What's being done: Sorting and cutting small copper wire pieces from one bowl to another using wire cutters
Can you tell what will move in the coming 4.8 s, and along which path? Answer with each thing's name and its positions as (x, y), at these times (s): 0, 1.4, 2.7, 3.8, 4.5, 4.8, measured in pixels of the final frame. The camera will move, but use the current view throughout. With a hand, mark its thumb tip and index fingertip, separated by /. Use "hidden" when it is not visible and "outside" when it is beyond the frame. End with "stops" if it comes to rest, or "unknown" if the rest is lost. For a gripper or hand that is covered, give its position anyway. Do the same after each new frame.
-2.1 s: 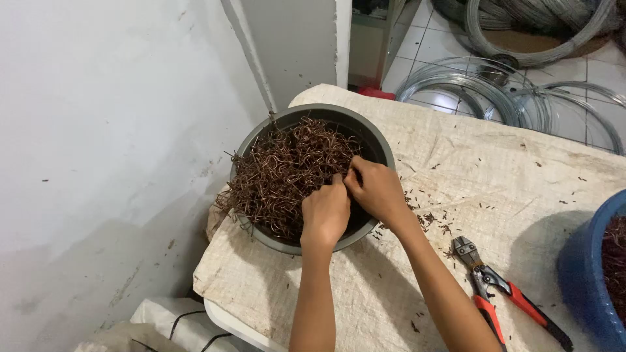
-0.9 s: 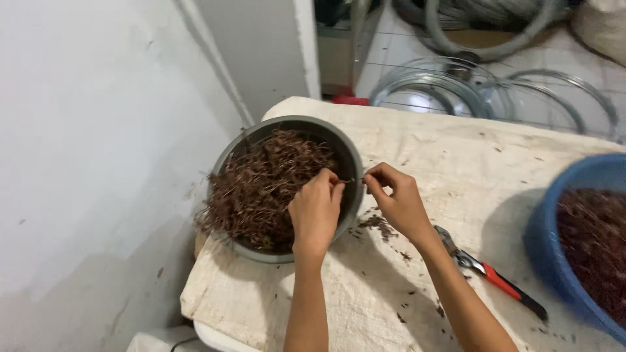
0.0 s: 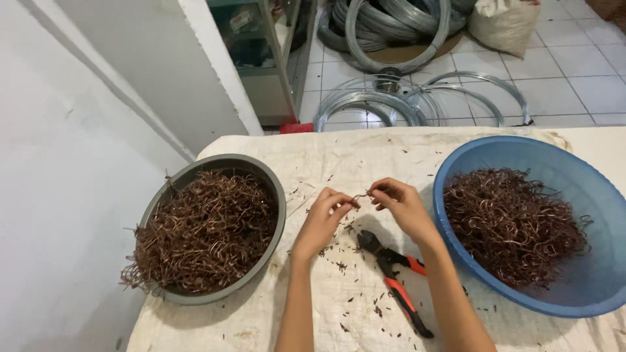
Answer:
orange and black wire cutters: (392, 264) (393, 226) (382, 233) (384, 217) (391, 197) (383, 201)
small bent copper wire piece: (361, 197) (340, 204) (338, 201) (332, 199) (335, 193) (330, 189)
left hand: (354, 205)/(357, 206) (336, 210)/(334, 211) (332, 206)/(333, 206) (329, 205)/(328, 206) (330, 200)/(327, 201) (325, 196)/(323, 198)
right hand: (372, 193)/(368, 188) (408, 238)/(406, 235) (388, 257)/(395, 259) (381, 241)/(392, 238) (389, 227)/(387, 222) (380, 231)/(382, 215)

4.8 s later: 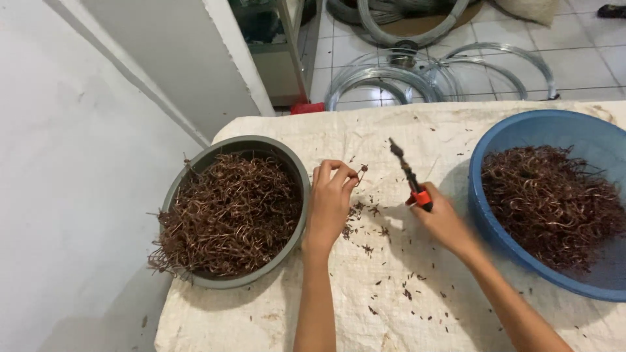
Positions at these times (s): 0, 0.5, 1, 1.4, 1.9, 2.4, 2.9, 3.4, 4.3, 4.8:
orange and black wire cutters: (414, 184) (396, 190) (399, 188) (406, 180) (399, 177) (407, 177) (409, 190) (400, 189) (405, 193) (392, 198)
small bent copper wire piece: (362, 172) (362, 170) (362, 171) (370, 187) (373, 186) (376, 183) (369, 171) (364, 171) (367, 175) (352, 173)
left hand: (357, 179)/(354, 181) (361, 173)/(354, 179) (359, 174)/(355, 178) (370, 187)/(362, 188) (375, 190)/(365, 189) (371, 185)/(367, 186) (359, 170)/(359, 176) (358, 168)/(359, 172) (360, 169)/(360, 174) (352, 176)/(348, 177)
right hand: (410, 214)/(411, 198) (401, 219)/(402, 202) (406, 216)/(404, 197) (397, 211)/(390, 200) (386, 209)/(383, 197) (383, 204)/(389, 204) (414, 225)/(410, 193) (409, 215)/(413, 181) (412, 212)/(412, 197) (404, 224)/(413, 201)

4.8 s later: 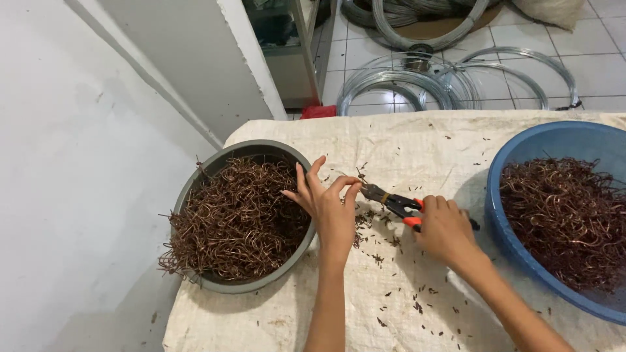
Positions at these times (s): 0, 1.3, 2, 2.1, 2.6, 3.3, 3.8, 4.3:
small bent copper wire piece: (362, 182) (551, 202) hidden hidden hidden hidden hidden hidden
small bent copper wire piece: hidden hidden hidden hidden hidden (271, 207) (269, 202) (323, 190)
left hand: (362, 185)/(358, 186) (474, 239)/(487, 198) (261, 229)/(271, 217) (254, 231)/(266, 215) (242, 235)/(253, 216) (253, 221)/(255, 205) (255, 211)/(257, 205) (302, 198)/(307, 188)
right hand: (414, 234)/(424, 210) (553, 213)/(564, 196) (286, 224)/(287, 220) (269, 232)/(266, 228) (267, 235)/(267, 230) (284, 202)/(284, 202) (282, 195)/(279, 197) (346, 180)/(344, 189)

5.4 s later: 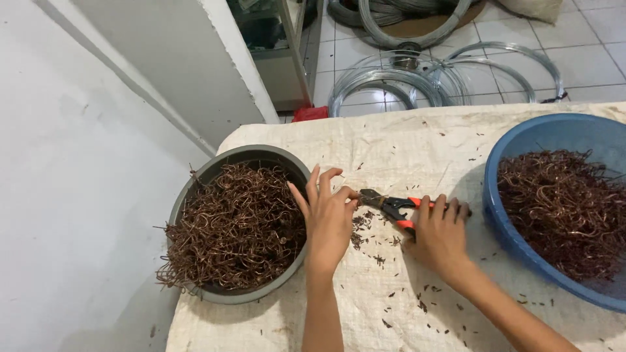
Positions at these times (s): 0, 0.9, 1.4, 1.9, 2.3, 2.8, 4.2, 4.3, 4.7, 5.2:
orange and black wire cutters: (399, 208) (407, 187) (404, 199) (400, 196) (406, 200) (399, 202) (396, 212) stops
small bent copper wire piece: (358, 198) (368, 181) (355, 177) (365, 183) (372, 188) (362, 184) (459, 196) hidden hidden hidden
left hand: (357, 204)/(359, 202) (363, 190)/(361, 193) (351, 186)/(354, 190) (364, 190)/(358, 165) (371, 193)/(375, 195) (366, 193)/(366, 200) (444, 219)/(436, 180) (464, 237)/(460, 191) (403, 223)/(395, 198) (244, 230)/(243, 214)
right hand: (410, 247)/(427, 199) (412, 216)/(416, 223) (406, 227)/(411, 199) (401, 221)/(410, 193) (412, 223)/(414, 208) (407, 228)/(411, 217) (458, 197)/(468, 191) (512, 188)/(530, 183) (418, 218)/(430, 191) (280, 229)/(274, 218)

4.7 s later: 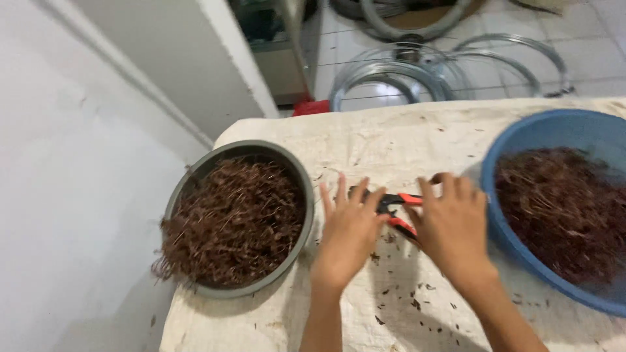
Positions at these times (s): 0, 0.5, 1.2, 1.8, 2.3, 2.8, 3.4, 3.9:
small bent copper wire piece: hidden hidden (264, 200) (272, 202) (273, 204) (347, 193) (424, 179) (391, 193)
left hand: (392, 218)/(385, 193) (233, 222)/(233, 206) (252, 220)/(257, 204) (273, 220)/(268, 207) (267, 217)/(266, 212) (327, 202)/(326, 201) (402, 203)/(396, 194) (393, 203)/(384, 202)
right hand: (409, 214)/(422, 187) (272, 222)/(266, 211) (271, 193)/(266, 187) (275, 185)/(268, 185) (278, 187)/(267, 188) (355, 194)/(347, 188) (434, 186)/(429, 184) (401, 199)/(397, 200)

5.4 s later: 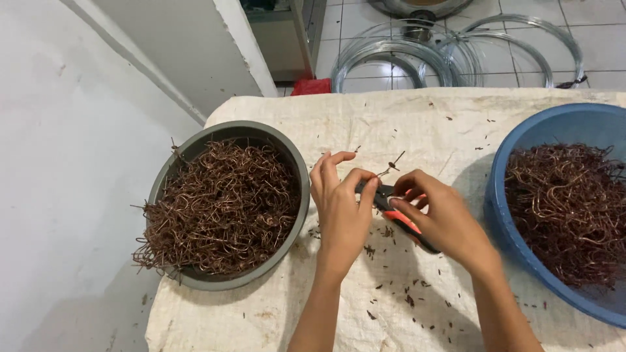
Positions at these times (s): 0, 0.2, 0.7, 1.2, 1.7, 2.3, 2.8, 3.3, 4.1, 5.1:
orange and black wire cutters: (393, 201) (390, 197) (399, 191) (408, 176) (398, 182) (398, 206) (398, 206) (397, 201) (393, 181) (396, 191)
small bent copper wire piece: (390, 166) (382, 166) (379, 168) (368, 169) (368, 172) (388, 173) (397, 184) (382, 185) (368, 172) (364, 163)
left hand: (376, 182)/(374, 185) (368, 181)/(365, 185) (365, 180)/(362, 186) (353, 178)/(352, 186) (353, 180)/(353, 189) (372, 187)/(376, 197) (396, 199)/(391, 194) (378, 186)/(375, 186) (362, 179)/(361, 180) (365, 177)/(365, 179)
right hand: (392, 205)/(396, 191) (394, 216)/(403, 189) (414, 199)/(422, 184) (414, 209)/(417, 217) (405, 205)/(432, 183) (389, 178)/(391, 176) (411, 187)/(406, 181) (404, 252)/(406, 186) (398, 203)/(398, 185) (403, 225)/(415, 194)

